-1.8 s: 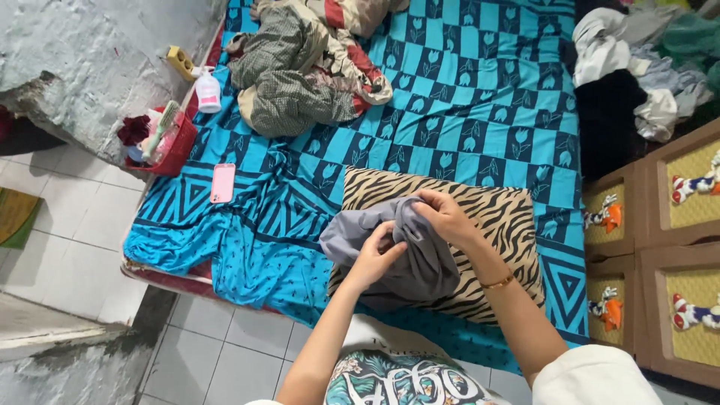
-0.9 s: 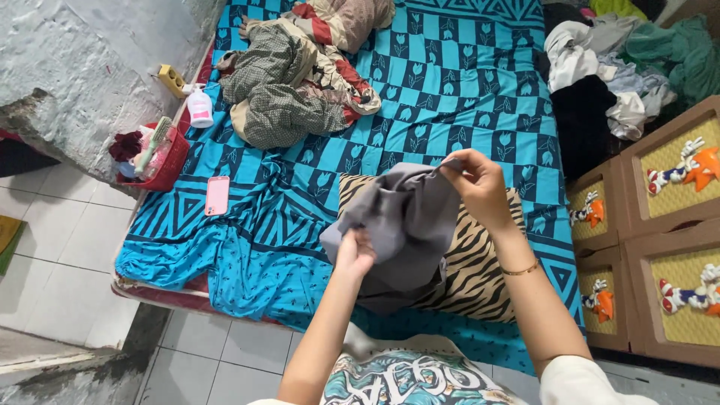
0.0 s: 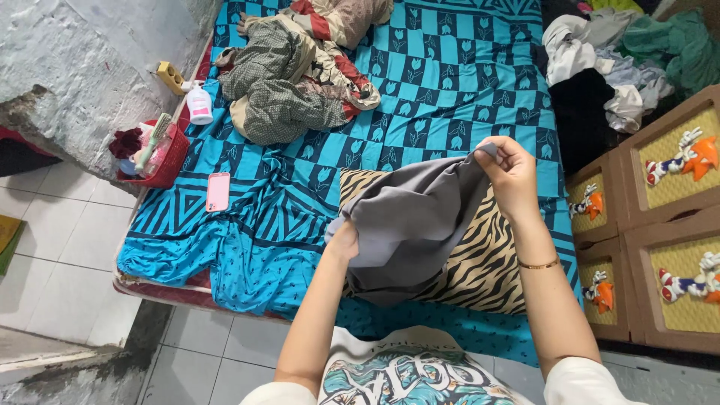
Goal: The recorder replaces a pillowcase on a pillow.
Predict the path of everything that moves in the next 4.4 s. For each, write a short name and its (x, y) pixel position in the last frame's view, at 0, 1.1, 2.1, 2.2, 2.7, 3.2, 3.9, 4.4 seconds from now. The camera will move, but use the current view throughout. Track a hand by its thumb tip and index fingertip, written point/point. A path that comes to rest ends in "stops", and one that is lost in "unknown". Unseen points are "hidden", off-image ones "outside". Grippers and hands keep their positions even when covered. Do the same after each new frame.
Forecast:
grey pillowcase: (411, 225) (409, 205) (382, 229) (384, 207) (407, 89) (422, 131) (429, 180) (395, 243)
left hand: (359, 209)/(375, 206) (287, 167)/(282, 172) (311, 163)/(322, 149) (282, 142)/(294, 136) outside (245, 32)/(236, 39) (243, 125)/(241, 131) (317, 209)/(305, 197)
right hand: (478, 153)/(480, 148) (539, 121)/(542, 118) (495, 181)/(486, 181) (515, 165)/(506, 166) (648, 16)/(660, 22) (636, 52)/(648, 54) (638, 145)/(643, 148) (481, 202)/(488, 195)

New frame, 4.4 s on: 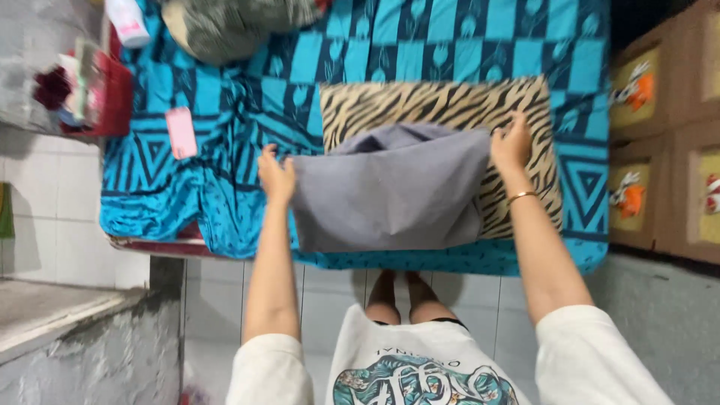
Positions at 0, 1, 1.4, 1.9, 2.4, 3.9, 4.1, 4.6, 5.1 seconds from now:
grey pillowcase: (388, 191) (394, 169) (397, 168) (397, 175) (397, 166) (345, 180) (335, 175) (409, 190) (414, 161)
left hand: (290, 160)/(274, 146) (371, 218)/(365, 194) (370, 216)/(364, 192) (338, 193)/(335, 171) (331, 193)/(328, 167) (246, 174)/(242, 167) (176, 182)/(162, 163) (346, 197)/(344, 175) (249, 137)/(245, 133)
right hand: (495, 128)/(505, 118) (376, 182)/(378, 180) (469, 179)/(467, 185) (494, 178)/(498, 172) (407, 220)/(408, 197) (460, 161)/(460, 155) (461, 137)/(458, 140) (435, 162)/(453, 166) (504, 134)/(525, 126)

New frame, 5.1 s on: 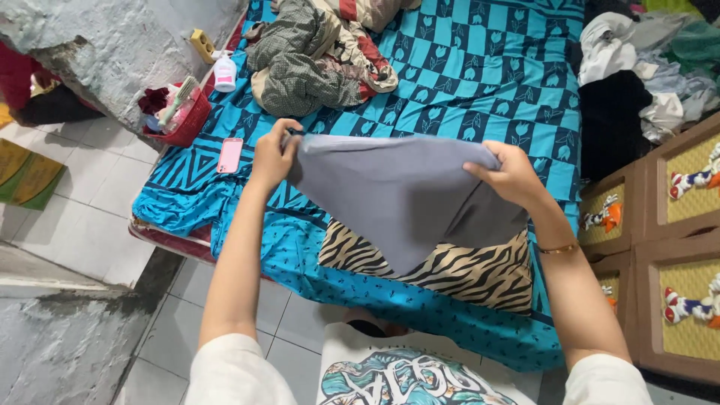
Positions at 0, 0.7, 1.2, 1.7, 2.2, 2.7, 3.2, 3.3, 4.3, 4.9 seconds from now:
grey pillowcase: (405, 194) (335, 182) (292, 187) (256, 122) (214, 111) (244, 163) (252, 174) (270, 187) stops
tiger-striped pillow: (439, 253) (439, 253) (439, 253) (439, 253) (439, 253) (439, 253) (439, 253) (439, 253) (415, 227) (433, 222)
left hand: (298, 135)/(296, 132) (214, 140)/(206, 133) (160, 177)/(156, 168) (101, 83)/(115, 85) (114, 134)/(122, 129) (162, 214)/(162, 206) (239, 235)/(238, 226) (251, 236)/(250, 228) (341, 263)/(343, 273) (376, 234)/(383, 242)
right hand: (463, 168)/(478, 168) (431, 156)/(429, 141) (382, 141)/(389, 135) (342, 78)/(348, 79) (313, 139)/(314, 135) (288, 241)/(287, 229) (320, 231)/(322, 219) (329, 230)/(332, 218) (499, 246)/(531, 244) (524, 239)/(547, 235)

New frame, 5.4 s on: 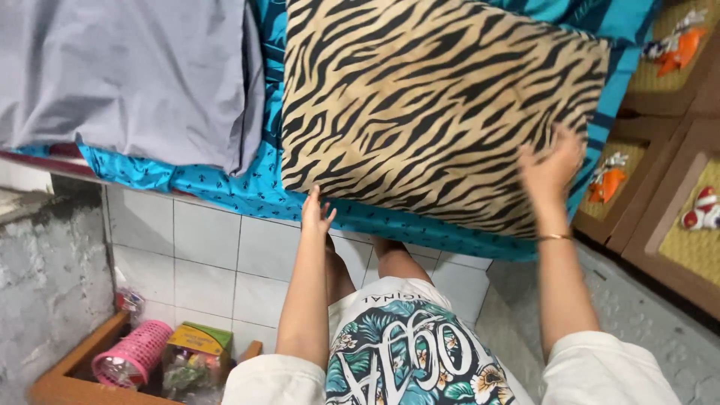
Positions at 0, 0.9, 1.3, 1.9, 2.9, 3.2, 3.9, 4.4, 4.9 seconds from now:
grey pillowcase: (129, 73) (129, 73) (129, 73) (129, 73) (129, 73) (129, 73) (146, 88) stops
tiger-striped pillow: (439, 113) (382, 67) (376, 56) (381, 64) (377, 66) (378, 66) (350, 64) (351, 60) (350, 50)
left hand: (317, 187)/(316, 190) (309, 159)/(309, 157) (327, 115)/(317, 113) (335, 106)/(325, 107) (310, 112)/(306, 112) (304, 80)/(301, 96) (267, 69)/(265, 50) (263, 32)/(248, 5) (258, 20)/outside
right hand: (525, 149)/(556, 129) (321, 117)/(318, 78) (326, 97)/(320, 71) outside (309, 127)/(298, 68) (310, 91)/(305, 55) (304, 100)/(306, 59) stops

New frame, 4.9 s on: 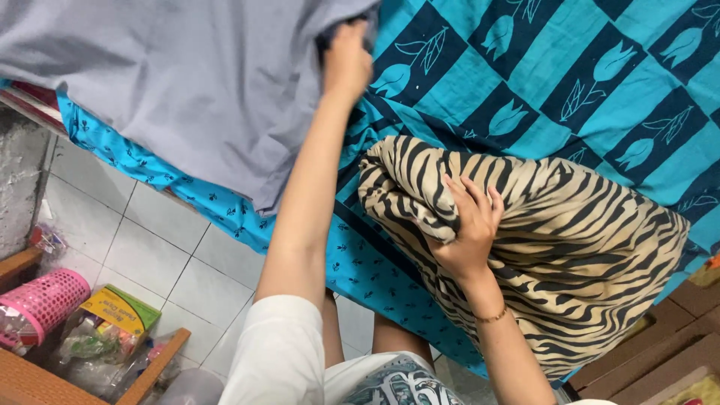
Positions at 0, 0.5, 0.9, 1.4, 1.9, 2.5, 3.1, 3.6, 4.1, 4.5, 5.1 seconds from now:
grey pillowcase: (197, 79) (240, 79) (245, 81) (240, 110) (240, 113) (180, 130) (136, 133) (84, 147) (72, 144) (130, 122) (193, 90)
tiger-striped pillow: (529, 242) (522, 243) (517, 244) (491, 254) (485, 272) (480, 270) (448, 241) (440, 218) (412, 184) (407, 198) (432, 208)
left hand: (363, 50)/(359, 16) (424, 120)/(435, 86) (329, 178)/(303, 150) (315, 235)/(303, 224) (314, 216)/(302, 190) (311, 220)/(302, 209) (292, 228)/(284, 221) (325, 250)/(323, 233) (305, 254)/(304, 239) (300, 218)/(295, 209) (373, 52)/outside
right hand: (416, 217)/(446, 184) (432, 237)/(466, 201) (430, 231)/(464, 196) (404, 228)/(435, 195) (363, 251)/(379, 218) (357, 236)/(362, 204) (314, 194)/(312, 168) (312, 190)/(311, 163) (296, 147)/(293, 119) (354, 148)/(352, 118) (372, 110)/(383, 62)

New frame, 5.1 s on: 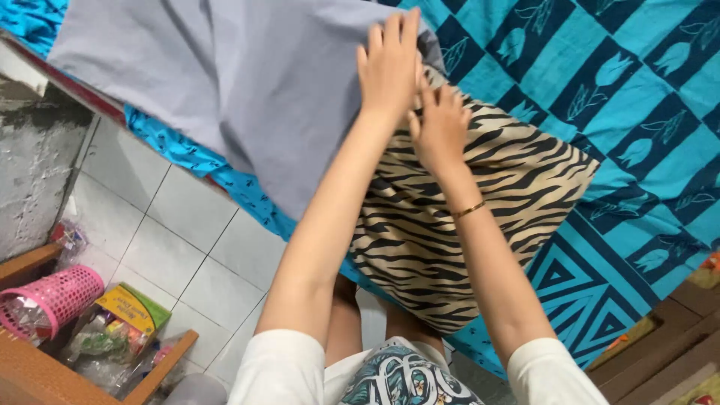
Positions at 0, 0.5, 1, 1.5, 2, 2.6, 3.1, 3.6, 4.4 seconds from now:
grey pillowcase: (270, 84) (278, 79) (300, 90) (304, 121) (296, 145) (315, 156) (299, 157) (294, 159) (295, 137)
tiger-striped pillow: (461, 197) (474, 200) (461, 199) (452, 199) (444, 195) (456, 204) (458, 207) (478, 206) (478, 194)
left hand: (414, 60)/(408, 13) (487, 70)/(494, 53) (354, 192)/(339, 158) (346, 236)/(341, 221) (328, 248)/(320, 233) (354, 262)/(348, 262) (353, 261)/(343, 251) (395, 282)/(386, 275) (426, 188)/(419, 181)
right hand: (409, 111)/(423, 69) (399, 122)/(419, 91) (396, 167)/(409, 143) (342, 214)/(339, 187) (347, 210)/(348, 190) (360, 250)/(361, 227) (374, 246)/(382, 218) (397, 227)/(399, 205) (420, 197)/(421, 172)

